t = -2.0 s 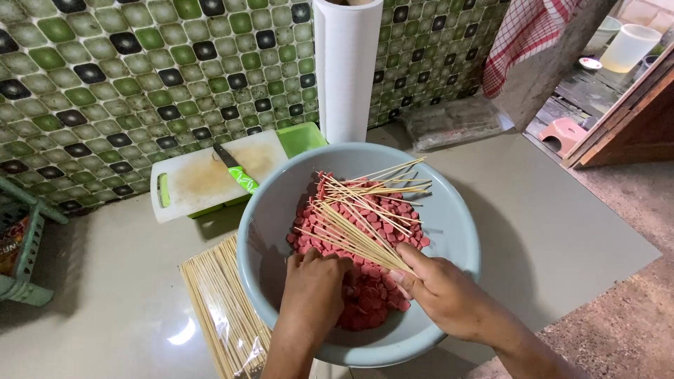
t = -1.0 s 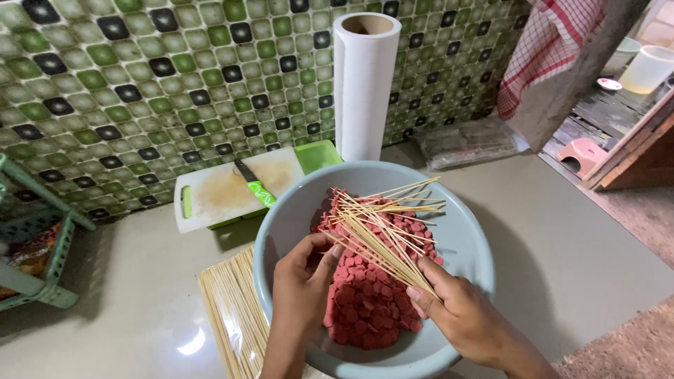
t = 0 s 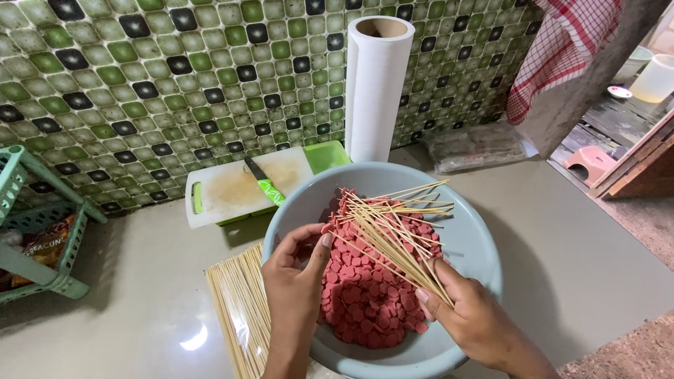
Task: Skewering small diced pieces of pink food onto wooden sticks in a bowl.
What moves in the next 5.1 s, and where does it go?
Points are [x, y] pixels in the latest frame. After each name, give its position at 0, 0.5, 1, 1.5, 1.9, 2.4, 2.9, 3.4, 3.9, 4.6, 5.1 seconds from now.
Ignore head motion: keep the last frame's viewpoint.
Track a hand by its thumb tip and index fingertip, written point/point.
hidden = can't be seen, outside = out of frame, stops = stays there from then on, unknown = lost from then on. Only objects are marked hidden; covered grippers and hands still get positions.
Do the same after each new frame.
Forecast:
bundle of wooden skewers: [400, 256] [400, 256] [399, 258] [398, 257] [399, 257] [398, 258] [399, 258] [401, 250] [406, 204] [394, 190] [399, 185]
small pink food piece: [326, 228] [327, 229] [328, 230] [332, 231] [333, 232] [333, 234] [337, 235] [344, 238] hidden hidden hidden
left hand: [331, 239]/[326, 227] [330, 239]/[328, 229] [331, 240]/[329, 231] [334, 243]/[332, 231] [334, 245]/[331, 232] [336, 246]/[333, 233] [340, 248]/[338, 235] [346, 252]/[330, 233] [381, 291]/[375, 272] [381, 291]/[376, 274] [363, 281]/[361, 264]
right hand: [422, 292]/[419, 293] [423, 291]/[421, 295] [422, 292]/[423, 297] [423, 291]/[422, 295] [423, 291]/[422, 293] [423, 291]/[421, 294] [422, 290]/[421, 294] [422, 289]/[431, 298] [426, 233]/[430, 234] [409, 206]/[423, 210] [420, 201]/[429, 204]

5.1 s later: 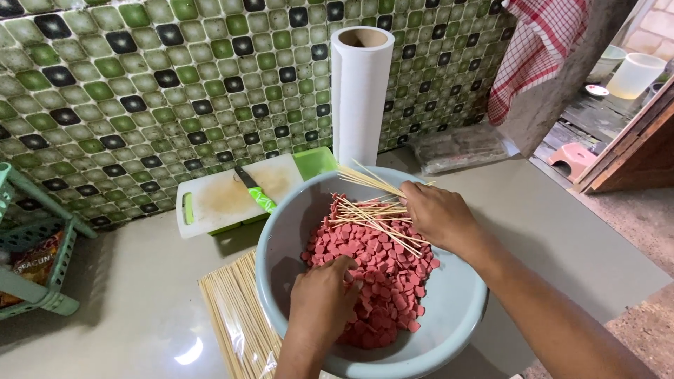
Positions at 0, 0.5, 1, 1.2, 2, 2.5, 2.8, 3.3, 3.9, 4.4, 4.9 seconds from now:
bundle of wooden skewers: [385, 187] [367, 265] [373, 273] [377, 270] [389, 263] stops
left hand: [354, 283]/[352, 266] [364, 302]/[372, 289] [360, 315]/[367, 302] [360, 298]/[365, 300] [326, 245]/[326, 236] [331, 248]/[328, 236] [335, 249]/[330, 237] [336, 250]/[332, 239] [337, 254]/[332, 236] [340, 255]/[334, 240] [342, 258]/[338, 244]
right hand: [407, 202]/[416, 205] [401, 292]/[415, 301] [404, 299]/[404, 301] [406, 299]/[414, 303] [411, 291]/[416, 297] [412, 293]/[414, 281] stops

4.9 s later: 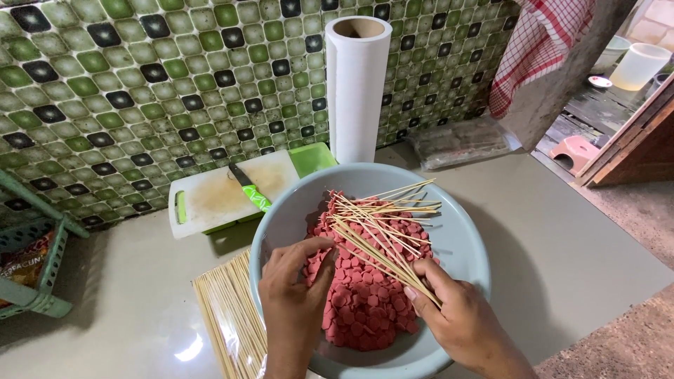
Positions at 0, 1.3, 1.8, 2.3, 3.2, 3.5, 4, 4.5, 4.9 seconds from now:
bundle of wooden skewers: [385, 260] [382, 216] [359, 198] [363, 189] [366, 218] [366, 239] [369, 237] [369, 238] [374, 234]
left hand: [338, 260]/[334, 245] [356, 281]/[357, 269] [357, 290]/[359, 271] [351, 287]/[354, 267] [353, 298]/[360, 305] [358, 320]/[363, 309] [370, 335]/[373, 320] [364, 328]/[371, 328] [364, 277]/[363, 277]
right hand: [409, 291]/[413, 282] [403, 240]/[403, 233] [380, 210]/[389, 206] [383, 201]/[392, 200] [398, 251]/[410, 260] [389, 268]/[395, 287] [388, 265]/[392, 278] [390, 267]/[378, 266] [393, 263]/[384, 267]

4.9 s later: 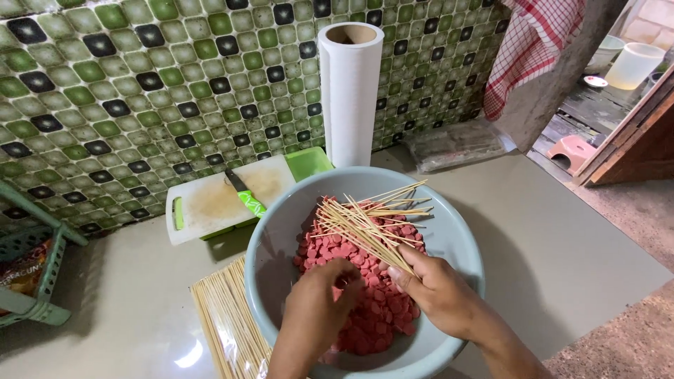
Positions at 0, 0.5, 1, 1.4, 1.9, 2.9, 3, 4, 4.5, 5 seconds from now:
bundle of wooden skewers: [369, 238] [367, 251] stops
left hand: [360, 281]/[359, 281] [312, 250]/[305, 233] [311, 253]/[303, 237] [310, 252]/[306, 239] [310, 253]/[304, 240] [311, 255]/[304, 239] [311, 254]/[305, 239] [313, 255]/[305, 242] [314, 260]/[308, 244] [318, 260]/[314, 246]
right hand: [388, 266]/[380, 271] [386, 277]/[390, 279] [388, 282]/[399, 289] stops

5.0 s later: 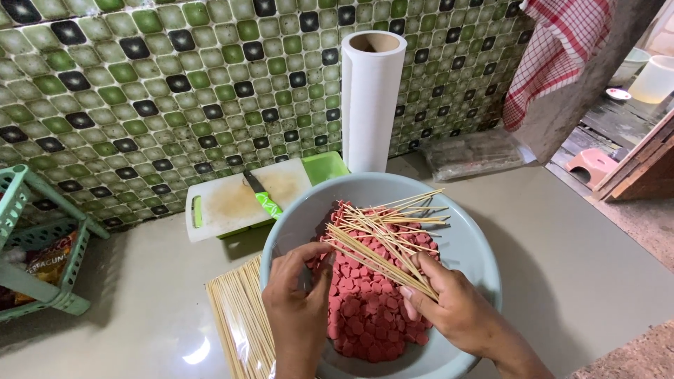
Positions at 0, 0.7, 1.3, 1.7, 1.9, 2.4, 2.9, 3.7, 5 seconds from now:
bundle of wooden skewers: [382, 261] [388, 254] [385, 202] [379, 192] [381, 192] [381, 189] [382, 181] [378, 238] [395, 266]
left hand: [334, 263]/[331, 249] [344, 269]/[330, 251] [354, 278]/[340, 245] [352, 283]/[350, 265] [354, 286]/[355, 269] [358, 284]/[357, 267] [358, 285]/[358, 272] [378, 325]/[403, 303] [367, 281]/[369, 282]
right hand: [404, 289]/[417, 298] [404, 279]/[411, 295] [402, 221]/[419, 229] [398, 212]/[405, 218] [399, 210]/[411, 213] [400, 209]/[411, 211] [404, 201]/[407, 198] [403, 269]/[406, 280] [416, 294]/[415, 296]

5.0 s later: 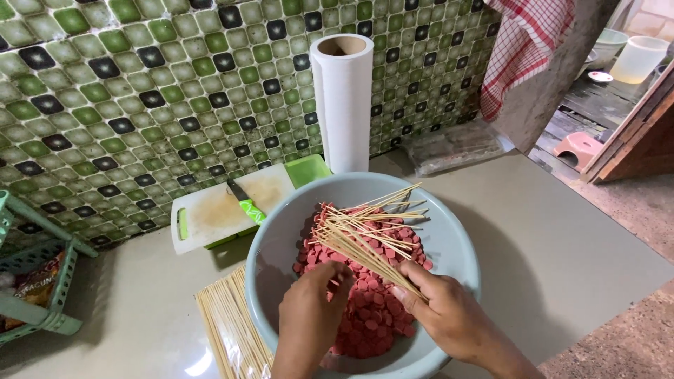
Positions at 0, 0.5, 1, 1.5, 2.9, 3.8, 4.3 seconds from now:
left hand: [349, 280]/[351, 280] [312, 258]/[314, 247] [311, 260]/[305, 247] [311, 259]/[307, 249] [313, 260]/[310, 250] [315, 265]/[309, 252] [316, 266]/[311, 254]
right hand: [395, 288]/[395, 290] [398, 294]/[399, 287] [397, 297]/[398, 287] [396, 296]/[396, 292] [398, 289]/[403, 303] [397, 289]/[395, 291] [397, 289]/[401, 300]

